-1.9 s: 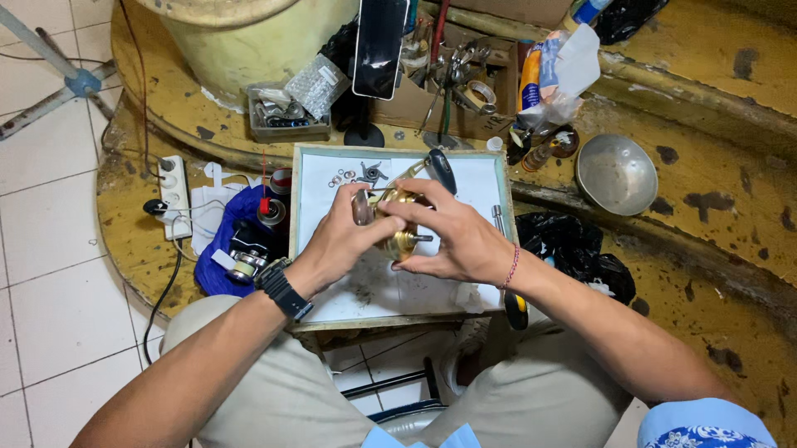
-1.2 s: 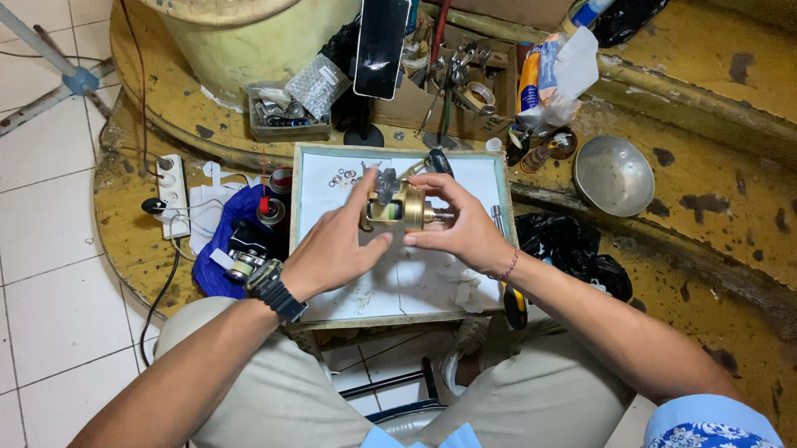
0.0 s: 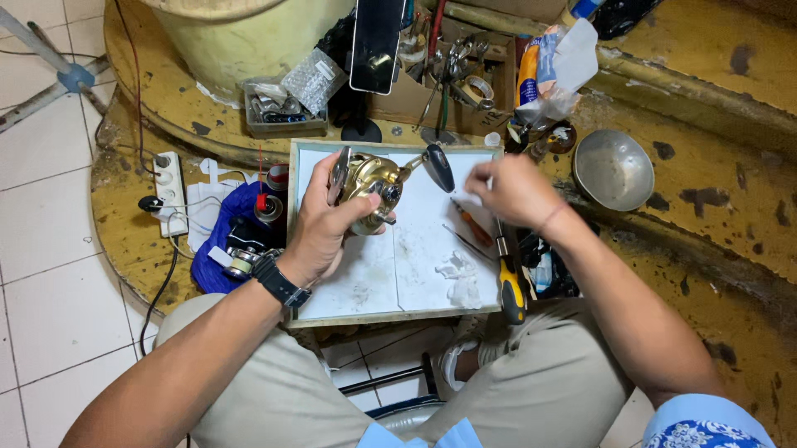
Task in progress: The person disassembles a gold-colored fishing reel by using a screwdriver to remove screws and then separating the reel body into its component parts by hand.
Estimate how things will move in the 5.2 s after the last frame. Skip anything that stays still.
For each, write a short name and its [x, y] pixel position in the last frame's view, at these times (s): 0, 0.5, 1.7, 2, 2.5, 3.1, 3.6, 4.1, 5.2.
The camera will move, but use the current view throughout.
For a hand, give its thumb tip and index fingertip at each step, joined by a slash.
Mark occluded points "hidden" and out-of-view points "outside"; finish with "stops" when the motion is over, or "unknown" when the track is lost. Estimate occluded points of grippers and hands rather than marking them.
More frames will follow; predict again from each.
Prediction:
orange-handled screwdriver: [473, 225] [473, 203] [427, 217] [425, 219] [425, 213] [431, 212] [429, 210] [422, 210] [422, 212]
left hand: [383, 200]/[354, 153] [384, 214]/[354, 157] [397, 216]/[342, 143] [400, 218]/[348, 153] [401, 221]/[349, 157] [405, 219]/[353, 150] [402, 218]/[347, 151] [400, 216]/[343, 149] [394, 219]/[340, 147]
right hand: [463, 187]/[466, 190] [469, 213]/[478, 210] [421, 210]/[420, 229] [417, 214]/[411, 227] [416, 215]/[431, 221] [423, 213]/[435, 217] [417, 210]/[426, 210] [416, 211]/[420, 209] [424, 206]/[409, 211]

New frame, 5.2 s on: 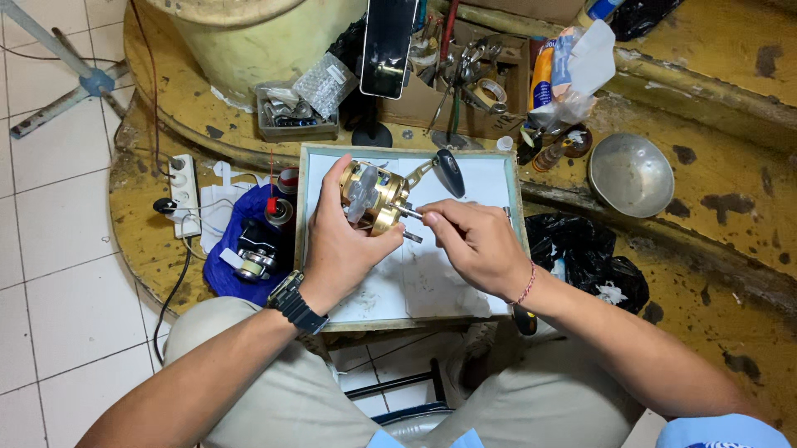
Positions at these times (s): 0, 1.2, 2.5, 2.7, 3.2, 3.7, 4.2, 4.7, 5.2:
gold fishing reel body: [367, 197] [372, 196] [374, 197] [374, 197] [378, 200] [378, 199] [379, 201] [359, 186] [331, 162]
gold reel side cover: [391, 205] [395, 205] [396, 209] [396, 209] [398, 214] [398, 212] [399, 213] [381, 197] [356, 168]
orange-handled screwdriver: [430, 219] [432, 220] [433, 224] [435, 227] [433, 232] [433, 231] [436, 232] [440, 228] [384, 225]
left hand: [401, 226]/[348, 152] [403, 226]/[352, 154] [406, 231]/[355, 155] [405, 231]/[354, 155] [403, 235]/[360, 158] [402, 234]/[360, 157] [406, 235]/[361, 158] [390, 217]/[338, 144] [359, 177]/[299, 133]
right hand: [432, 213]/[417, 218] [425, 224]/[417, 211] [429, 225]/[415, 213] [429, 225]/[412, 211] [436, 230]/[407, 215] [427, 235]/[401, 213] [433, 240]/[410, 214] [440, 238]/[418, 209] [389, 243]/[375, 224]

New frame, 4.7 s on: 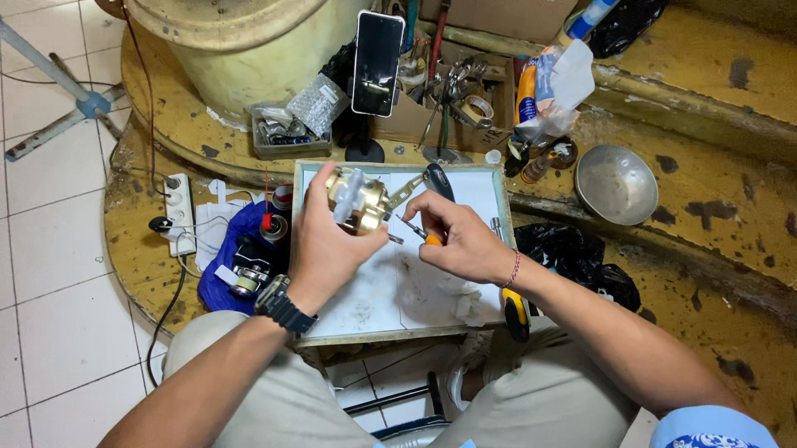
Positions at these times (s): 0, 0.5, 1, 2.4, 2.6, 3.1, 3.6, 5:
gold fishing reel body: [351, 199] [324, 177] [332, 181] [363, 212] [367, 215] [393, 249] [388, 243] [401, 299]
gold reel side cover: [372, 209] [348, 182] [355, 184] [382, 218] [384, 220] [405, 254] [400, 242] [410, 301]
orange-handled screwdriver: [431, 238] [378, 237] [369, 235] [470, 241] [471, 243] [468, 255] [463, 273] [463, 273]
left hand: [382, 228]/[331, 159] [351, 190]/[293, 149] [360, 196]/[306, 150] [371, 224]/[348, 179] [373, 225]/[352, 182] [403, 235]/[386, 222] [398, 233]/[385, 227] [383, 285]/[407, 270]
right hand: [431, 248]/[409, 220] [383, 254]/[368, 236] [374, 246]/[370, 233] [464, 241]/[463, 228] [463, 242]/[461, 230] [404, 281]/[386, 219] [418, 220]/[411, 189] [471, 80]/[467, 80]

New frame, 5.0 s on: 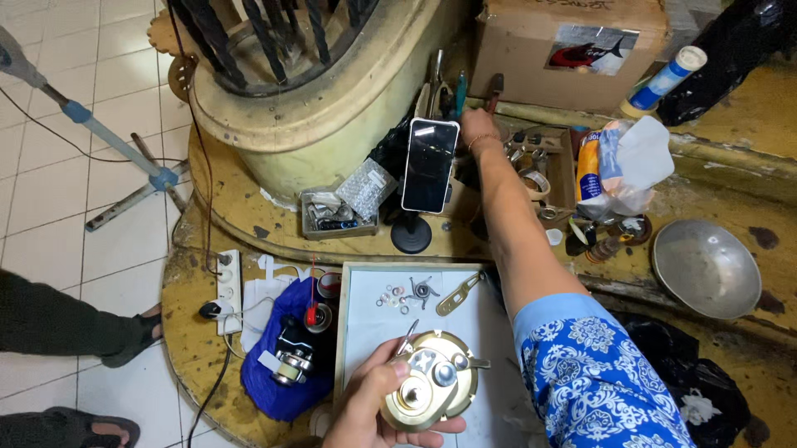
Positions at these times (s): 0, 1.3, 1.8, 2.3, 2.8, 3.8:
gold fishing reel body: [423, 377] [399, 332] [394, 328] [380, 304] [378, 308] [380, 328]
gold reel side cover: [433, 378] [409, 329] [402, 325] [390, 300] [401, 315] [394, 322]
thin metal tweezers: hidden [320, 122] [289, 124] hidden hidden hidden
left hand: [406, 366]/[426, 342] [397, 317]/[400, 319] [393, 311]/[401, 316] [380, 289]/[384, 289] [394, 319]/[370, 269] [391, 293]/[380, 304]
right hand: [469, 128]/[466, 126] [334, 135]/[340, 120] [315, 139]/[318, 117] [378, 232]/[372, 236] [399, 339]/[386, 288] [381, 354]/[382, 292]

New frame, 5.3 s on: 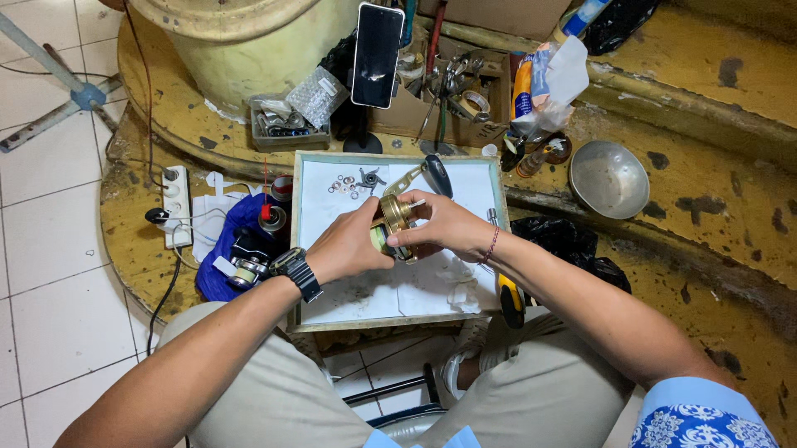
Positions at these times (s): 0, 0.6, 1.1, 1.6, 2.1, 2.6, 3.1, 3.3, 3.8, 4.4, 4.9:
gold fishing reel body: [382, 233] [381, 232] [383, 229] [382, 230] [376, 229] [361, 229] [357, 236] [361, 238] [366, 244] [352, 242] [353, 241]
gold reel side cover: [400, 221] [401, 216] [406, 209] [406, 208] [421, 203] [429, 202] [430, 204] [427, 208] [425, 212] [421, 218] [406, 219]
left hand: [400, 268]/[380, 223] [397, 265]/[382, 216] [393, 264]/[372, 200] [388, 265]/[381, 214] [386, 262]/[381, 223] [373, 265]/[370, 224] [376, 269]/[350, 214] [377, 269]/[350, 214] [380, 273]/[360, 217] [369, 278]/[345, 216] [375, 274]/[343, 217]
right hand: [388, 240]/[392, 207] [392, 234]/[403, 196] [394, 229]/[407, 190] [390, 232]/[404, 191] [405, 221]/[417, 181] [422, 210]/[416, 189] [423, 194]/[415, 194] [420, 197]/[415, 202] [420, 190]/[416, 213] [410, 202]/[406, 215] [402, 201]/[405, 221]

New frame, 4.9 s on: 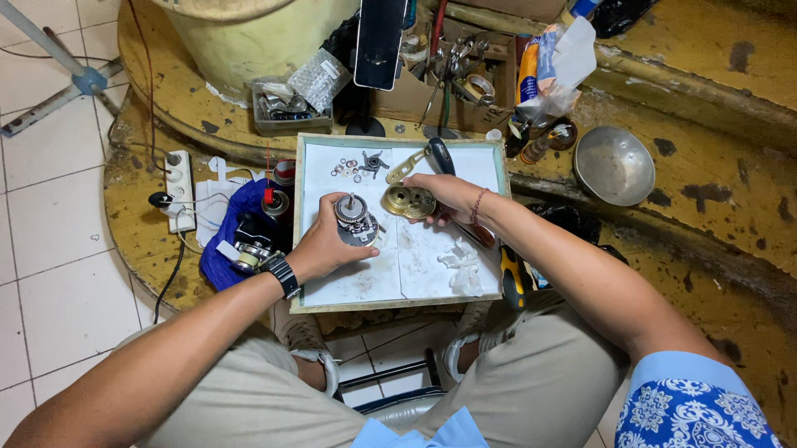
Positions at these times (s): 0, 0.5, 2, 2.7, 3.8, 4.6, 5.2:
gold fishing reel body: [355, 223] [355, 220] [391, 209] [388, 210] [321, 172] [318, 170] [365, 219]
left hand: [377, 255]/[345, 199] [377, 251]/[345, 199] [401, 242]/[388, 171] [396, 244]/[384, 171] [331, 200]/[317, 140] [322, 187]/[315, 131] [370, 248]/[360, 193]
right hand: [405, 183]/[407, 204] [411, 175]/[417, 189] [417, 197]/[415, 188] [416, 195]/[418, 188] [374, 181]/[374, 172] [348, 178]/[353, 174] [441, 168]/[444, 161]

